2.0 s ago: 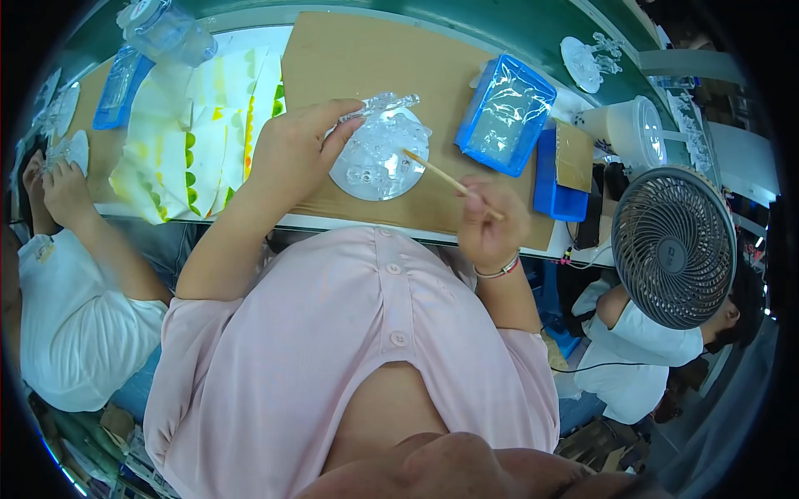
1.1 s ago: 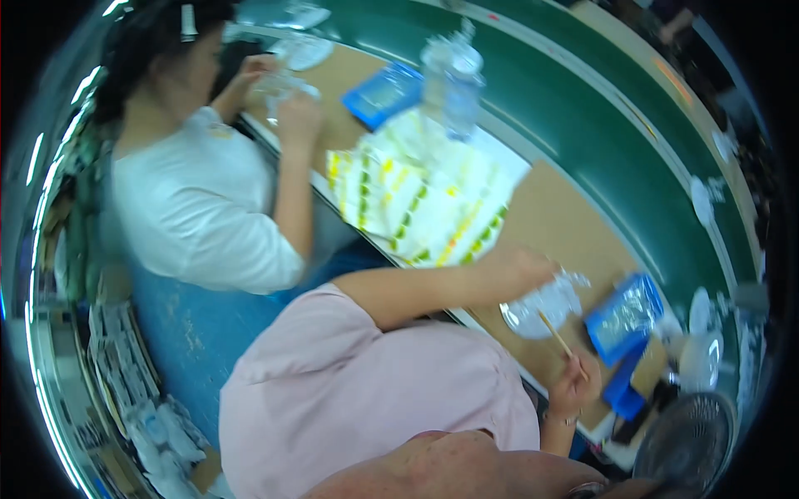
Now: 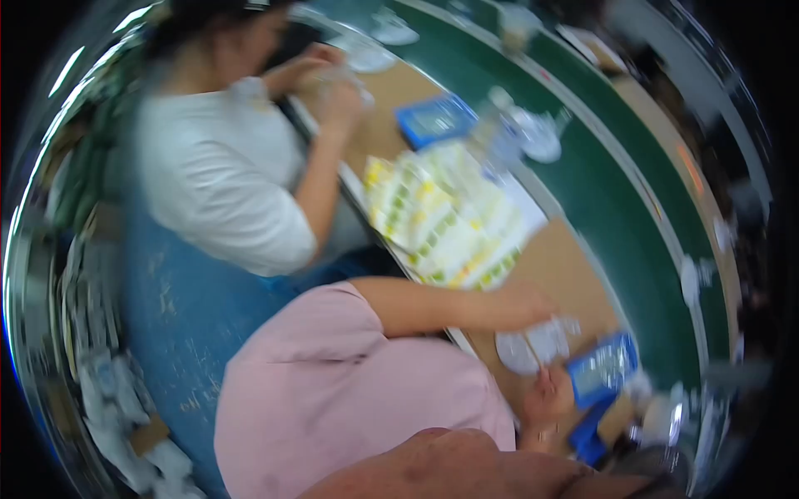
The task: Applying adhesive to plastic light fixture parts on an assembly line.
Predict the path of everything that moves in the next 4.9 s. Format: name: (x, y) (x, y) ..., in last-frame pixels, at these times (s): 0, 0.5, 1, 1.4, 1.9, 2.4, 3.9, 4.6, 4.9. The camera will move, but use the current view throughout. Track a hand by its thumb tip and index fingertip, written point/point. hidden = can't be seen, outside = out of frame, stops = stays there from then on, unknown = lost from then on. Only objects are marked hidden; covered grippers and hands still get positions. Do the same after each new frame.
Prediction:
wooden glue brush: (537, 358) (523, 346) (556, 337) (561, 332) (559, 360) (547, 373) (591, 418) (595, 402) (593, 407)
left hand: (544, 322)/(543, 317) (544, 316)/(545, 308) (540, 315)/(540, 307) (540, 317)/(539, 310) (541, 314)/(544, 306) (540, 311)/(544, 304) (537, 307)/(541, 299) stops
right hand: (543, 368)/(541, 368) (513, 359)/(520, 360) (565, 338)/(565, 342) (570, 330)/(571, 337) (564, 360)/(566, 365) (552, 377)/(555, 381) (599, 438)/(598, 433) (613, 419)/(609, 415) (613, 430)/(609, 424)

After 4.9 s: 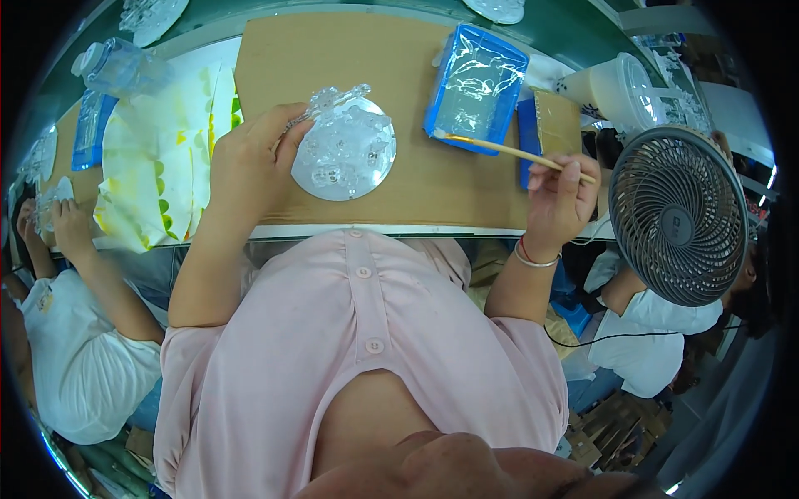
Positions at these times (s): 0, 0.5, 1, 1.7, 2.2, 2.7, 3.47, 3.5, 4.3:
wooden glue brush: (517, 153) (440, 190) (419, 212) (420, 199) (424, 207) (445, 188) (419, 207) (429, 204) (469, 218)
clear plastic fixture on round base: (155, 15) (155, 15) (155, 15) (155, 15) (155, 15) (236, 2) (327, 9) (323, 12) (275, 41)
left hand: (306, 123)/(302, 110) (310, 121)/(304, 109) (309, 120)/(303, 104) (309, 120)/(303, 98) (289, 135)/(342, 67) (323, 44)/outside outside outside (307, 153)/(364, 74)
right hand: (572, 166)/(559, 159) (466, 201)/(465, 191) (441, 225)/(440, 220) (442, 218)/(440, 214) (448, 219)/(445, 216) (460, 209)/(461, 203) (440, 229)/(441, 225) (449, 222)/(450, 218) (507, 242)/(503, 232)

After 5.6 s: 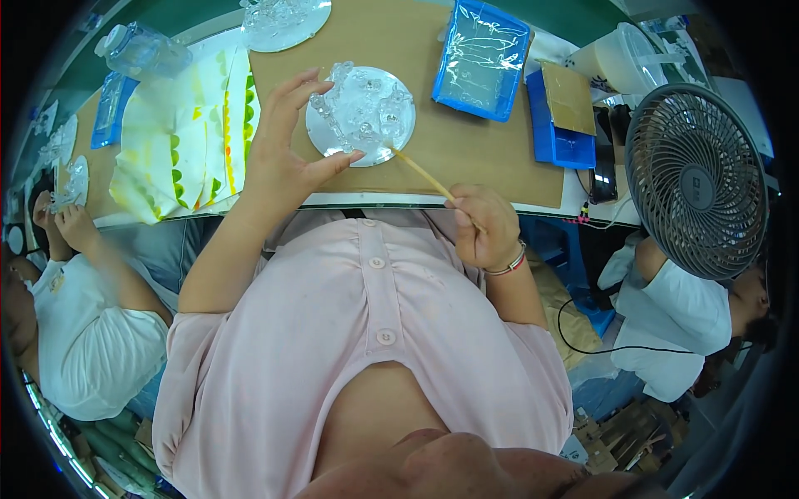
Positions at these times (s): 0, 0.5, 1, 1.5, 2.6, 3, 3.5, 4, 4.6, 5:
wooden glue brush: (432, 181) (432, 186) (438, 174) (466, 165) (500, 130) (453, 144) (435, 167) (481, 166) (549, 104) (535, 81)
left hand: (352, 152)/(333, 84) (363, 155)/(328, 92) (332, 149)/(310, 84) (322, 134)/(306, 103) (335, 130)/(320, 111) (337, 133)/(324, 115) (341, 131)/(326, 117) (349, 138)/(332, 127) (341, 150)/(327, 126) (349, 150)/(336, 133)
right hand: (457, 202)/(457, 195) (458, 195)/(457, 191) (463, 198)/(460, 194) (504, 201)/(503, 190) (553, 131)/(544, 128) (478, 155)/(477, 150) (460, 174)/(459, 171) (508, 188)/(505, 181) (572, 84)/(568, 93) (543, 50)/(546, 65)

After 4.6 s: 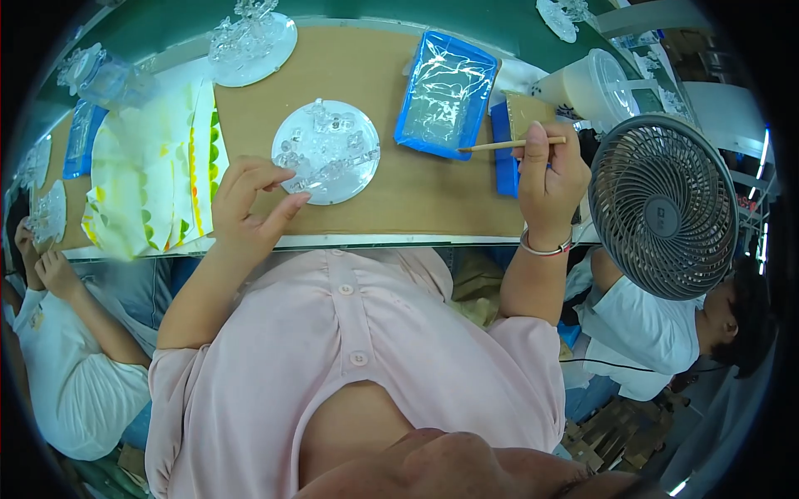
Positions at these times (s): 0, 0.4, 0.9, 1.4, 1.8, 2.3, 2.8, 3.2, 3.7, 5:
wooden glue brush: (512, 145) (499, 122) (490, 179) (388, 219) (397, 207) (383, 234) (409, 212) (417, 214) (431, 205) (402, 216)
clear plastic fixture on round base: (326, 151) (327, 149) (331, 147) (336, 154) (332, 155) (331, 162) (332, 163) (335, 163) stops
left hand: (304, 197)/(289, 175) (311, 197)/(298, 181) (329, 193)/(315, 180) (307, 166)/(306, 138) (313, 175)/(308, 152) (324, 183)/(317, 164) (324, 183)/(318, 169) (331, 185)/(323, 171) (340, 182)/(328, 171) (341, 186)/(329, 172)
right hand: (537, 125)/(532, 132) (509, 89)/(512, 104) (542, 172)/(532, 175) (394, 262)/(411, 250) (407, 242)/(413, 234) (400, 253)/(405, 248) (430, 234)/(435, 228) (445, 228)/(446, 222) (451, 218)/(452, 214) (425, 228)/(426, 222)

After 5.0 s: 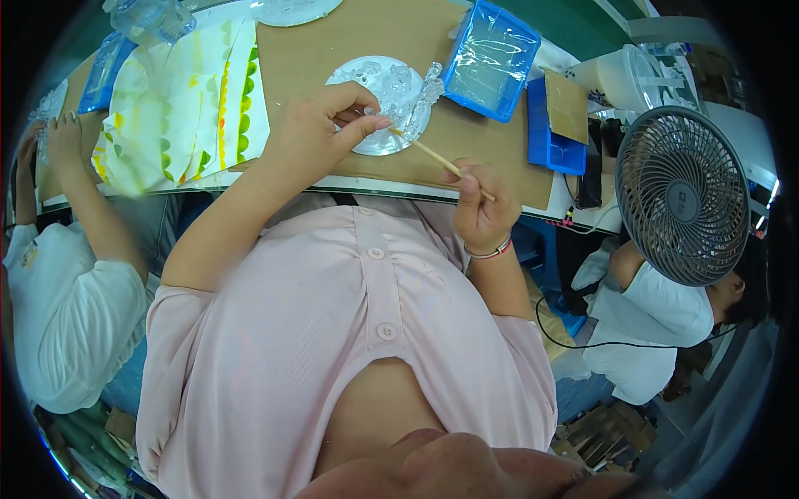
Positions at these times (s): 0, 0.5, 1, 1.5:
wooden glue brush: (442, 162) (452, 183) (532, 191) (544, 166)
clear plastic fixture on round base: (381, 105) (381, 104) (347, 35) outside
left hand: (383, 126)/(371, 113) (383, 126)/(376, 113) (274, 34)/(286, 18) outside
right hand: (465, 175)/(466, 171) (475, 197)/(475, 195) (593, 241)/(581, 215) (583, 236)/(577, 206)

